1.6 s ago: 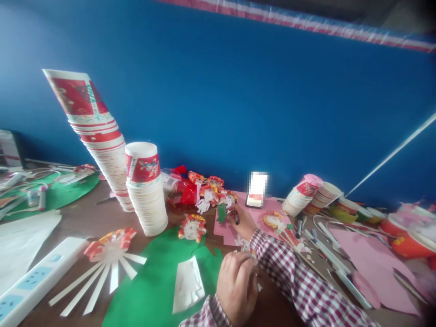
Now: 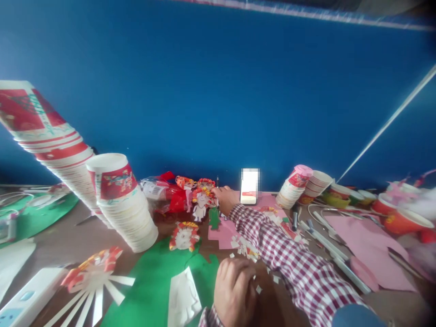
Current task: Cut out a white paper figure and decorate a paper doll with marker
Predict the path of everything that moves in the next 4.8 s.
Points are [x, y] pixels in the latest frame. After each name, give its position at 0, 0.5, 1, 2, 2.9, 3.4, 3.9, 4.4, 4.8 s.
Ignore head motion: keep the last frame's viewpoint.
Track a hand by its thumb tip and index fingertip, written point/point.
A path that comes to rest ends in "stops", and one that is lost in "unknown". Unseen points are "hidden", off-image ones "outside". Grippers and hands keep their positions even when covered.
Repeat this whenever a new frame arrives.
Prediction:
black and silver pen: [218, 185] [217, 185] [210, 184] [227, 181] [219, 181] [216, 180] [213, 177] stops
paper doll with white body and red-yellow headdress: [202, 202] [202, 202] [202, 202] [202, 202] [215, 207] [216, 207] [216, 204] stops
right hand: [218, 199]/[213, 193] [214, 198]/[211, 192] [208, 197]/[205, 191] [226, 194]/[222, 189] [223, 199]/[215, 193] [224, 197]/[214, 193] [220, 190]/[213, 190] [215, 188]/[210, 189] [217, 186]/[214, 187]

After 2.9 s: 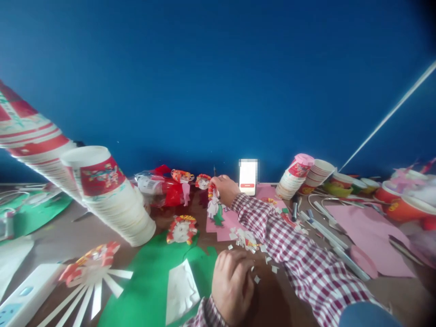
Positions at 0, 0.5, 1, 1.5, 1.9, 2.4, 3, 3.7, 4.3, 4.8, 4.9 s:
black and silver pen: [215, 174] [214, 172] [210, 170] [207, 169] [209, 167] [211, 165] [231, 205] [232, 231] [245, 239] [265, 253] [270, 257]
paper doll with white body and red-yellow headdress: [213, 200] [214, 200] [214, 197] [214, 197] [215, 195] [219, 193] [223, 193] stops
left hand: [245, 272]/[255, 265] [248, 272]/[254, 264] [247, 273]/[254, 265] [247, 272]/[254, 265] [247, 270]/[254, 262] [233, 251]/[232, 234] [229, 247]/[224, 233] [232, 249]/[229, 234] [243, 260]/[240, 245] stops
right hand: [220, 192]/[212, 185] [221, 189]/[211, 186] [217, 183]/[210, 183] [211, 181]/[207, 182] [214, 179]/[210, 179] [217, 173]/[213, 176] [228, 209]/[222, 205] [230, 235]/[223, 231] [243, 244]/[236, 241] [265, 251]/[253, 244] [272, 256]/[259, 248]

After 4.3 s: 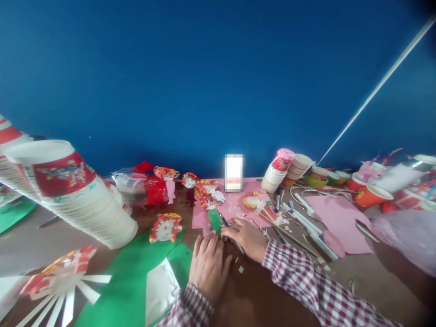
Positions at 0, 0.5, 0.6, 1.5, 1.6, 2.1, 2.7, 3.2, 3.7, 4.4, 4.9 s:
black and silver pen: [231, 233] [249, 244] [254, 247] [263, 258] [263, 258] [263, 258] [263, 258] [263, 258] [263, 258] hidden hidden
white marker: [309, 223] [309, 223] [309, 223] [309, 223] [309, 223] [309, 223] [309, 223] [306, 220] [297, 219] [238, 223] [225, 231]
right hand: [228, 238]/[221, 236] [248, 243]/[237, 237] [254, 247]/[243, 240] [285, 253]/[272, 242] [296, 246]/[284, 235] [320, 230]/[318, 231] [337, 233]/[331, 231] [317, 226]/[319, 224] [311, 232]/[304, 222] [241, 225]/[239, 225] [230, 238]/[220, 234]

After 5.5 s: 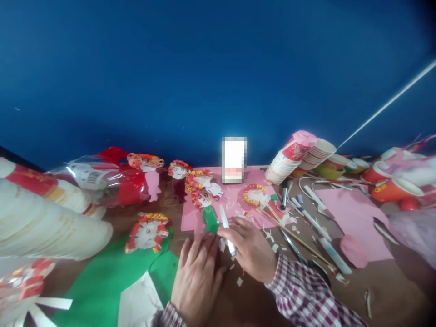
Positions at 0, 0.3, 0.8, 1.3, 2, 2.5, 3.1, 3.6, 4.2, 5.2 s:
white marker: [228, 231] [239, 239] [234, 242] [233, 243] [235, 242] [234, 242] [235, 241] [235, 242] [232, 241] [230, 241]
right hand: [233, 240]/[216, 231] [233, 240]/[233, 236] [227, 241]/[220, 234] [226, 242]/[220, 235] [227, 241]/[221, 233] [227, 241]/[221, 235] [227, 240]/[225, 237] [227, 241]/[224, 237] [226, 240]/[220, 235] [224, 240]/[219, 234]

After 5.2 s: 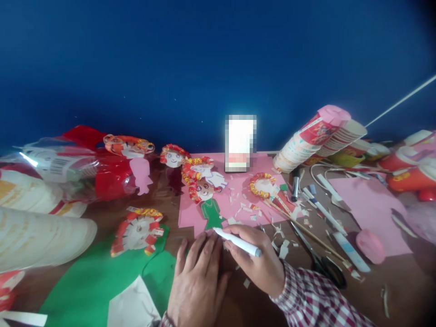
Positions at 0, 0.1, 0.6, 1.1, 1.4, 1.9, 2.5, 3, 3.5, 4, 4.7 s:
white marker: [237, 242] [237, 242] [238, 242] [239, 241] [240, 240] [256, 233] [274, 198] [246, 251] [246, 255] [243, 253] [243, 253]
left hand: [224, 265]/[223, 240] [224, 265]/[223, 241] [224, 265]/[223, 240] [223, 265]/[222, 240] [224, 264]/[223, 239] [225, 265]/[223, 239] [224, 265]/[222, 240] [227, 275]/[226, 250] [229, 282]/[230, 256] [235, 283]/[229, 257] [235, 285]/[229, 256]
right hand: [229, 242]/[223, 234] [229, 242]/[223, 233] [230, 241]/[223, 233] [231, 240]/[224, 233] [233, 239]/[226, 233] [242, 240]/[237, 228] [265, 206]/[261, 209] [233, 249]/[228, 245] [231, 251]/[229, 248] [230, 250]/[227, 247] [229, 248]/[227, 247]

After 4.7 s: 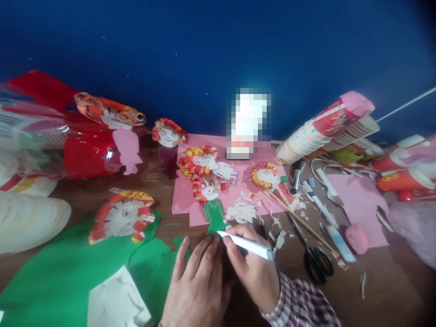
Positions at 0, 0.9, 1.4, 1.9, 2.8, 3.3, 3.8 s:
white marker: [246, 244] [254, 277] [369, 286] [353, 189] [374, 225] stops
left hand: [232, 274]/[227, 246] [215, 278]/[219, 256] [223, 269]/[224, 241] [227, 269]/[223, 239] [231, 274]/[228, 248] [230, 272]/[227, 249] outside/[250, 304]
right hand: [229, 238]/[227, 237] [226, 261]/[220, 251] [350, 254]/[337, 235] [346, 205]/[334, 202] [357, 283]/[341, 272] [376, 256]/[367, 251] unknown

